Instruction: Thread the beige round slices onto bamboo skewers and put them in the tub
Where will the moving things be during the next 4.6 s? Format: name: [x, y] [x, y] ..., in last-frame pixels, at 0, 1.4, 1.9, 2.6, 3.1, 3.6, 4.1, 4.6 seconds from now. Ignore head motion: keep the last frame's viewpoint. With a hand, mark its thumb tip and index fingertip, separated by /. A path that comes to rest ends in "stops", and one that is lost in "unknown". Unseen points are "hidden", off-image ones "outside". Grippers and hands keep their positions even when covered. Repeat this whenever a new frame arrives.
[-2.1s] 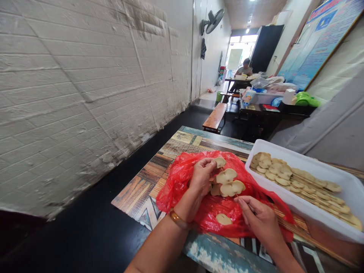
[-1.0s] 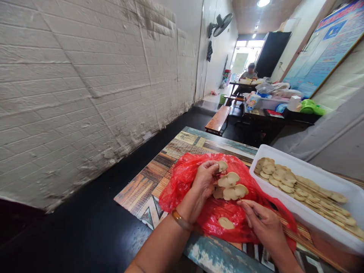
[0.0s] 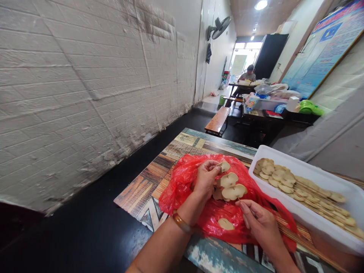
bamboo skewer loaded with beige slices: [231, 187] [231, 185] [232, 186] [235, 182] [234, 176] [232, 174] [236, 175] [239, 177]
beige round slice: [224, 167] [225, 167] [224, 169] [230, 167] [226, 162] [225, 162] [228, 162] [232, 160]
left hand: [223, 167]/[220, 166] [225, 166]/[224, 168] [227, 167]/[224, 171] [228, 166]/[232, 168] [229, 167]/[231, 165] unknown
right hand: [241, 204]/[236, 205] [241, 206]/[237, 206] [242, 208]/[237, 206] [245, 203]/[239, 205] [244, 202]/[238, 202] [242, 202]/[236, 201] [244, 201]/[238, 203] [245, 199]/[244, 211]

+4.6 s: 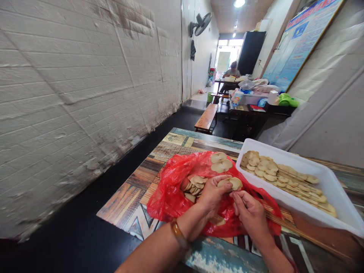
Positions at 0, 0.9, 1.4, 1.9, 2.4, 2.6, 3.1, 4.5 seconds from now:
bamboo skewer loaded with beige slices: [226, 173] [222, 180] [224, 180] [218, 184] [223, 183] [223, 183] [224, 182] [238, 172]
beige round slice: [218, 158] [211, 163] [213, 161] [208, 164] [215, 168] [216, 168] [217, 168] [233, 160]
left hand: [235, 184]/[232, 177] [221, 171]/[220, 169] [218, 168]/[218, 165] [211, 164]/[212, 163] [218, 168]/[219, 170] [217, 168]/[219, 168] [221, 171]/[217, 172] [222, 187]/[220, 189]
right hand: [233, 195]/[233, 206] [229, 198]/[227, 206] [230, 197]/[230, 206] [228, 200]/[228, 210] [229, 199]/[229, 208] [230, 198]/[230, 208] [228, 198]/[228, 205] [245, 190]/[242, 196]

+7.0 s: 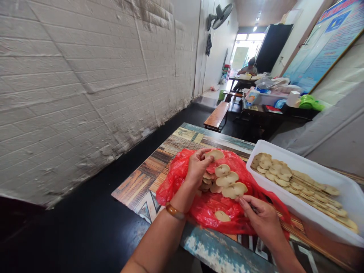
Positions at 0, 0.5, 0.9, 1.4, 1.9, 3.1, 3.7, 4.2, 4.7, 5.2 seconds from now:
bamboo skewer loaded with beige slices: [230, 183] [230, 183] [230, 182] [229, 182] [229, 182] [225, 181] [225, 180] [225, 180] [225, 179] [219, 176]
beige round slice: [222, 171] [223, 170] [223, 170] [223, 169] [223, 170] [221, 170] [221, 169] [222, 170] [221, 168] [214, 166]
left hand: [214, 157]/[212, 150] [215, 159]/[216, 157] [216, 160]/[217, 159] [218, 159]/[217, 158] [218, 158]/[215, 158] [215, 159]/[213, 160] [216, 159]/[216, 157] [217, 159]/[215, 160] [213, 153]/[216, 158] [214, 156]/[215, 157]

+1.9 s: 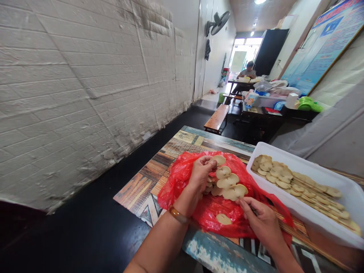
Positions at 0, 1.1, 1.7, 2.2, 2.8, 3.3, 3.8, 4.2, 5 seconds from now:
bamboo skewer loaded with beige slices: [230, 184] [227, 184] [227, 183] [226, 183] [226, 181] [220, 178] [223, 179] [225, 174] [223, 175]
beige round slice: [224, 172] [222, 173] [222, 171] [222, 172] [221, 171] [215, 169] [216, 169] [222, 165] [221, 163]
left hand: [219, 161]/[215, 161] [215, 162]/[214, 163] [217, 161]/[216, 160] [218, 162]/[216, 163] [214, 156]/[217, 161] [215, 159]/[216, 159] [215, 158]/[217, 162] [210, 153]/[217, 159] [225, 165]/[220, 164]

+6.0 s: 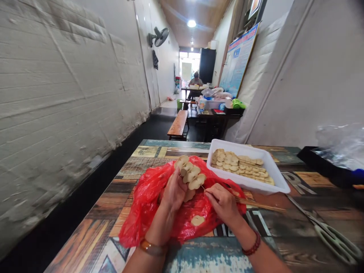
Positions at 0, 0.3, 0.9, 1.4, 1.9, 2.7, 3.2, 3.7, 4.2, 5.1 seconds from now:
bamboo skewer loaded with beige slices: [192, 174] [202, 168] [219, 160] [229, 155] stops
beige round slice: [187, 168] [196, 162] hidden hidden hidden hidden hidden hidden hidden hidden
beige round slice: [182, 162] [189, 157] [208, 155] [218, 154] hidden hidden hidden hidden hidden hidden
left hand: [180, 166]/[187, 163] [181, 167]/[191, 165] [177, 166]/[188, 165] [176, 167]/[186, 165] [178, 167]/[189, 166] [188, 208]/[193, 202] [191, 220]/[193, 215] [198, 222]/[199, 217] [217, 217]/[216, 217] [218, 216]/[216, 215]
right hand: [209, 193]/[204, 195] [225, 183]/[220, 183] unknown

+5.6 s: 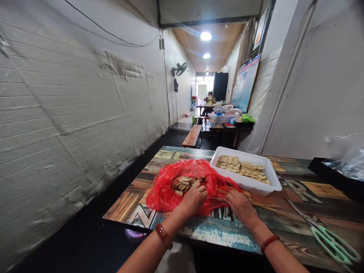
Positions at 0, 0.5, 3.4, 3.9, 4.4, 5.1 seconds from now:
thin bamboo skewer: [223, 199] [201, 202] [216, 205] [217, 199] [220, 201] [222, 194]
left hand: [207, 197]/[206, 202] [177, 209]/[175, 216] [190, 191]/[190, 193] [187, 172]/[189, 172] [193, 174]/[190, 176] [203, 171]/[201, 170]
right hand: [227, 198]/[227, 203] [229, 202]/[227, 188] [204, 181]/[202, 185] [207, 178]/[206, 184] [211, 176]/[208, 180] [212, 179]/[206, 175]

